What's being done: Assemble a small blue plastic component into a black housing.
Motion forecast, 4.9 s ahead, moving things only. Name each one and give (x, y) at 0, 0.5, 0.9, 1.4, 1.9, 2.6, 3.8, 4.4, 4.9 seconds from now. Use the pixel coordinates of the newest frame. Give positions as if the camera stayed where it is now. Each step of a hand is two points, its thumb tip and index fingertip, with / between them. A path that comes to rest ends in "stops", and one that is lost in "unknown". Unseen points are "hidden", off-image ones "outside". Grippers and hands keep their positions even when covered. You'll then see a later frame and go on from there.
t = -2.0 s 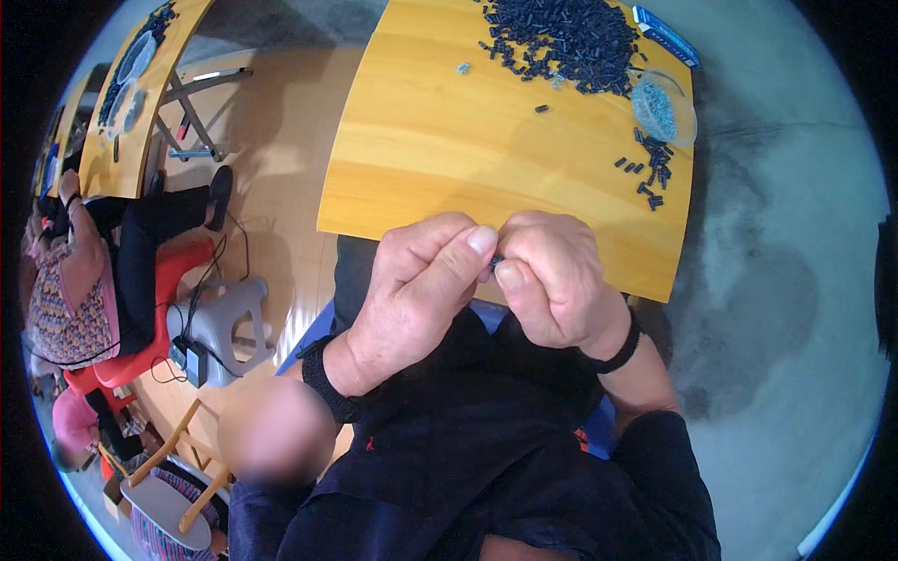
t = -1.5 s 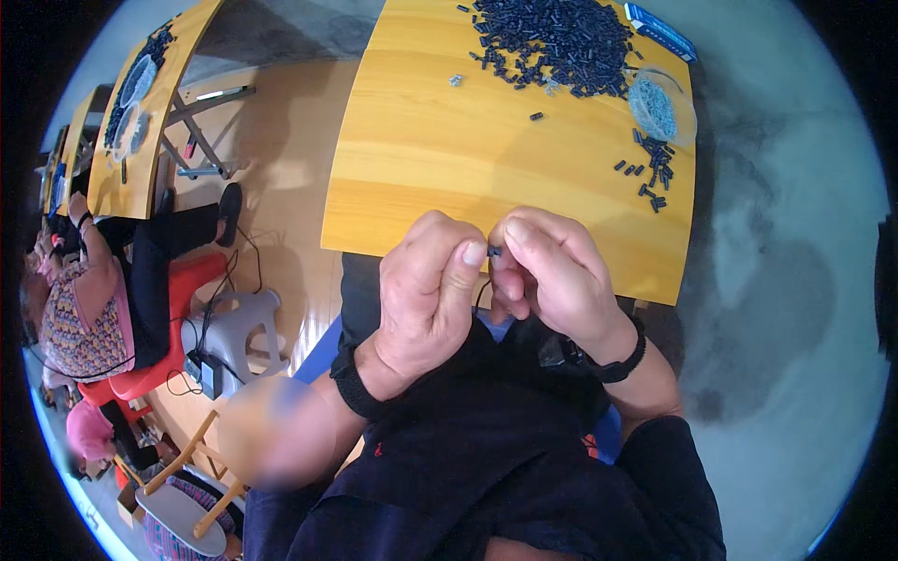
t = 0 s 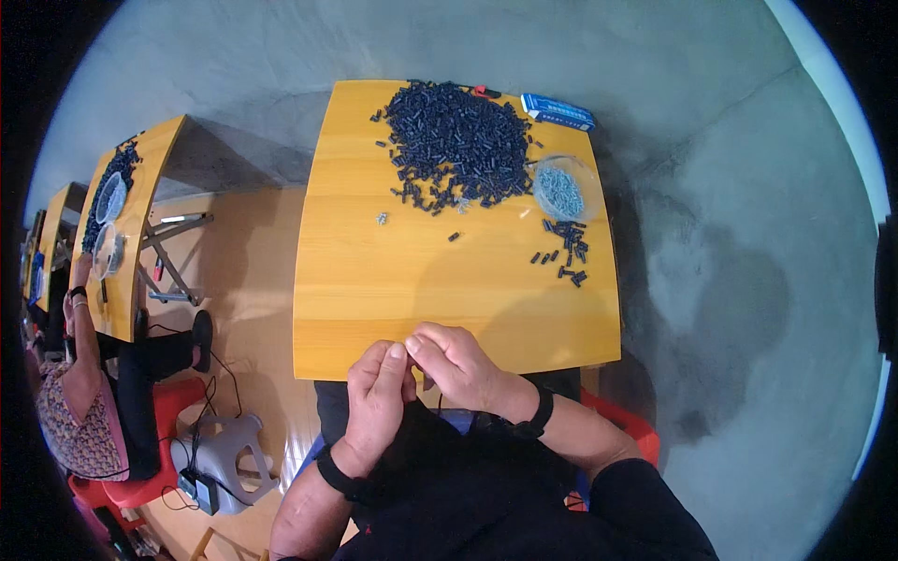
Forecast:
black plastic housing: hidden (398, 331) (390, 291) (392, 296) stops
left hand: (397, 345)/(411, 368) (408, 336)/(407, 324) (395, 292)/(392, 289) (396, 296)/(394, 293) stops
right hand: (411, 342)/(418, 361) (406, 316)/(417, 342) (466, 134)/(472, 139) (457, 132)/(483, 120) (450, 138)/(476, 127) (449, 128)/(476, 117) (483, 99)/(489, 109) (559, 142)/(559, 141) (561, 129)/(557, 108)

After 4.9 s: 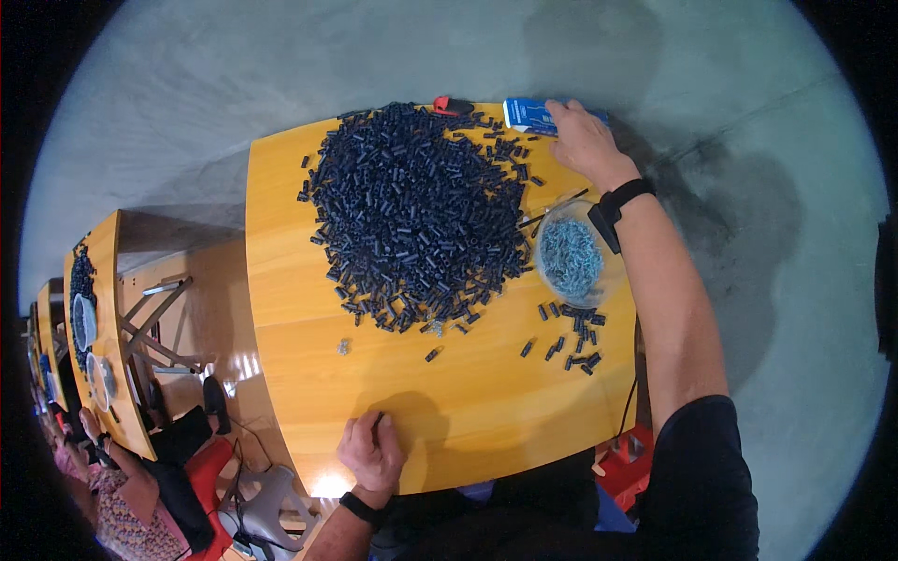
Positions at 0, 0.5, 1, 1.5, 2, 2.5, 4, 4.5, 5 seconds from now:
black plastic housing: (377, 422) (378, 421) (377, 423) (379, 421) (380, 422) (380, 423) (387, 416) (402, 443) (425, 480)
blue and white carton: (556, 118) (565, 132) stops
thin black strip: (554, 208) (554, 208) (554, 208) (537, 191) (523, 178) (519, 112) (486, 99) stops
left hand: (383, 421)/(379, 415) (382, 420)/(378, 416) (380, 421)/(376, 419) (383, 421)/(377, 418) (383, 421)/(378, 418) (385, 421)/(378, 418) (387, 419)/(383, 418) (401, 432)/(407, 432) (430, 485)/(429, 471)
right hand: (564, 140)/(556, 108) (553, 146)/(563, 119) (538, 198)/(549, 185) (541, 216)/(543, 204) (537, 184)/(539, 183) (531, 117)/(533, 115) (416, 431)/(404, 417) (409, 444)/(404, 432) (444, 483)/(432, 479)

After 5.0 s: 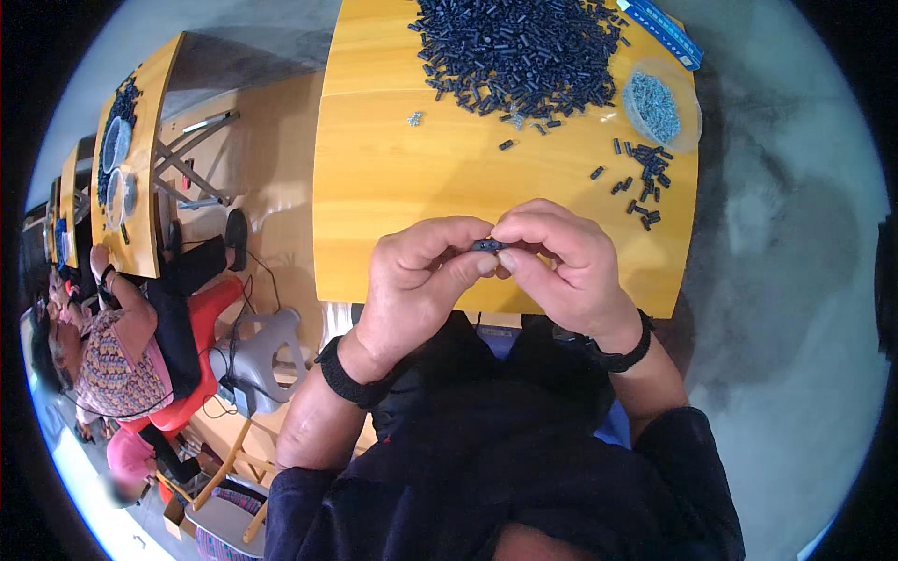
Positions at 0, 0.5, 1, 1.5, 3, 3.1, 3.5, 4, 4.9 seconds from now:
black plastic housing: (487, 245) (485, 288) (504, 269) hidden hidden hidden hidden hidden hidden
black plastic housing: (507, 144) (507, 144) (507, 144) (507, 144) hidden hidden (470, 260) (467, 257) (468, 231)
left hand: (488, 257)/(493, 237) (485, 299)/(488, 279) (476, 287)/(480, 267) (441, 239)/(438, 233) (468, 237)/(468, 222) (469, 239)/(471, 228) (467, 252)/(472, 258) (458, 247)/(468, 254) (456, 229)/(469, 233)
right hand: (507, 256)/(499, 237) (507, 291)/(499, 282) (525, 274)/(520, 264) (621, 191)/(622, 186) (479, 243)/(474, 234) (480, 246)/(475, 239) (510, 223)/(513, 225) (598, 119)/(594, 109) (570, 140)/(569, 141)

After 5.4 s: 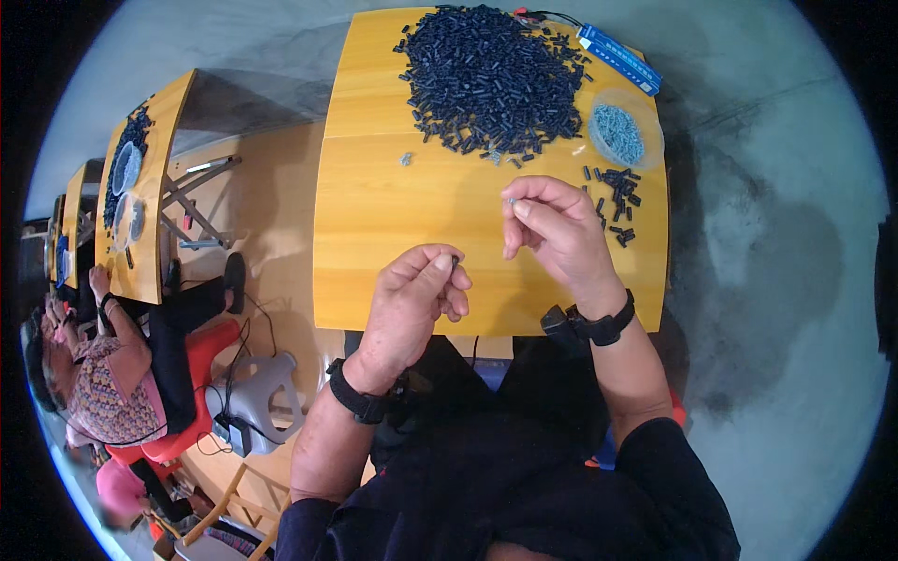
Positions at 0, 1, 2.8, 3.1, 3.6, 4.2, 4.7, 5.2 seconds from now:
black plastic housing: (455, 261) (462, 274) (471, 277) (473, 279) (471, 280) (473, 281) (463, 289) (454, 296)
small light blue plastic component: (511, 202) (504, 246) (469, 286) (467, 288) (467, 287) (467, 285) (461, 290) (456, 294)
left hand: (442, 256)/(459, 257) (450, 280)/(471, 278) (455, 295)/(469, 282) (453, 294)/(467, 285) (450, 291)/(465, 283) (449, 290)/(465, 279) (448, 299)/(463, 292) (450, 307)/(458, 290)
right hand: (521, 206)/(509, 197) (524, 244)/(511, 241) (482, 283)/(471, 279) (476, 283)/(469, 281) (475, 284)/(468, 282) (476, 290)/(469, 279) (470, 303)/(465, 303) (505, 237)/(501, 231)

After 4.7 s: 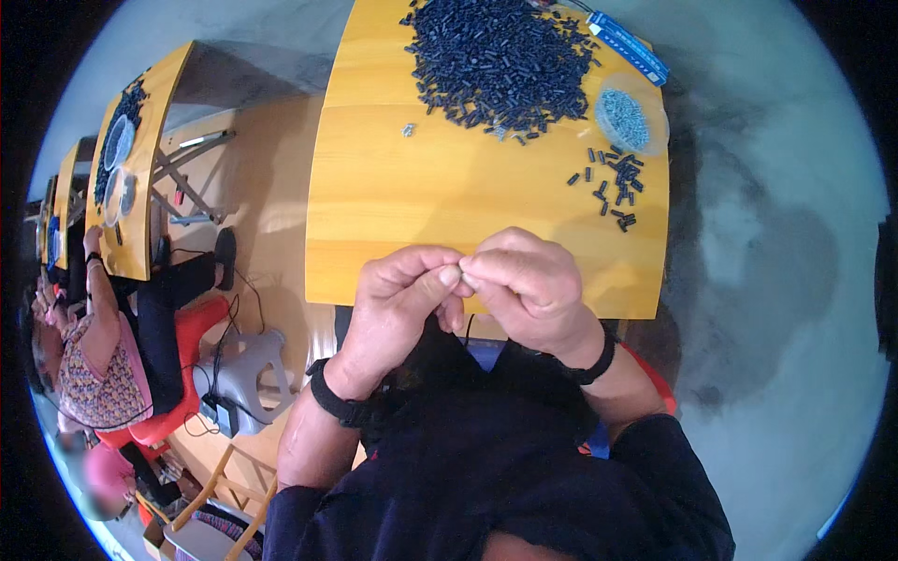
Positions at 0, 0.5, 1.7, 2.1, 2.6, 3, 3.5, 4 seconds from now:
small black pin: hidden hidden (514, 185) (484, 264) (470, 272) stops
right hand: (473, 275)/(469, 274) (508, 212)/(505, 206) (526, 186)/(521, 185) (496, 254)/(490, 254) (480, 264)/(473, 265) stops

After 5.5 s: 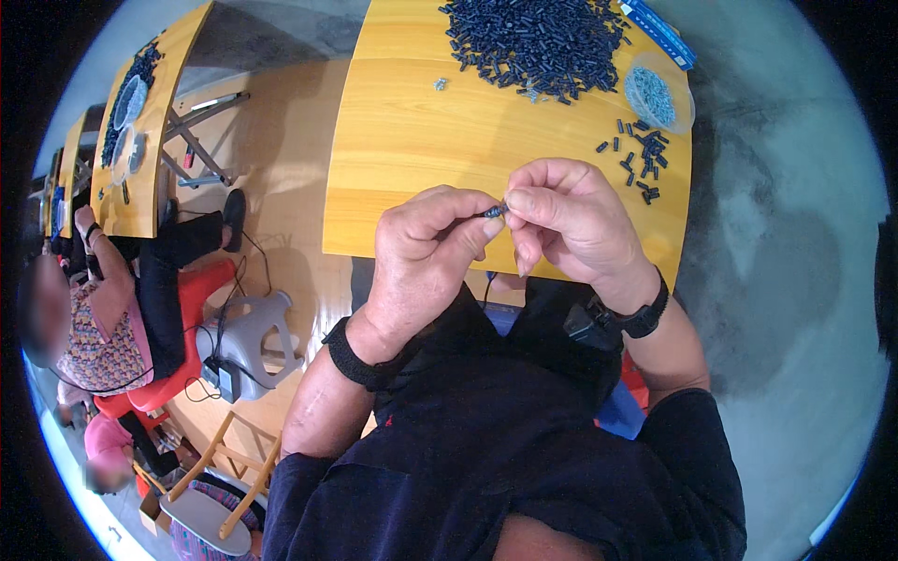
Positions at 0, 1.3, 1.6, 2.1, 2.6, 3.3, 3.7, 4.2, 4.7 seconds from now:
black plastic housing: (491, 212) (481, 206) (481, 208) (487, 201) (496, 205) (539, 208) (546, 215) (563, 235) (554, 250)
small light blue plastic component: (495, 212) (486, 206) (488, 204) (492, 199) (501, 205) (543, 208) (552, 214) (569, 235) hidden
small black pin: (504, 208) hidden hidden (497, 198) (506, 201) (552, 207) (559, 214) (576, 234) (571, 248)
left hand: (489, 225)/(494, 212) (481, 218)/(486, 205) (482, 220)/(486, 206) (485, 214)/(486, 200) (495, 215)/(498, 201) (528, 224)/(531, 199) (544, 228)/(549, 204) (562, 251)/(572, 226) (559, 271)/(564, 241)
right hand: (518, 189)/(511, 206) (499, 190)/(496, 203) (500, 193)/(495, 201) (512, 177)/(501, 187) (523, 177)/(512, 187) (570, 181)/(514, 224) (572, 196)/(509, 225) (599, 220)/(530, 258) (595, 230)/(521, 273)

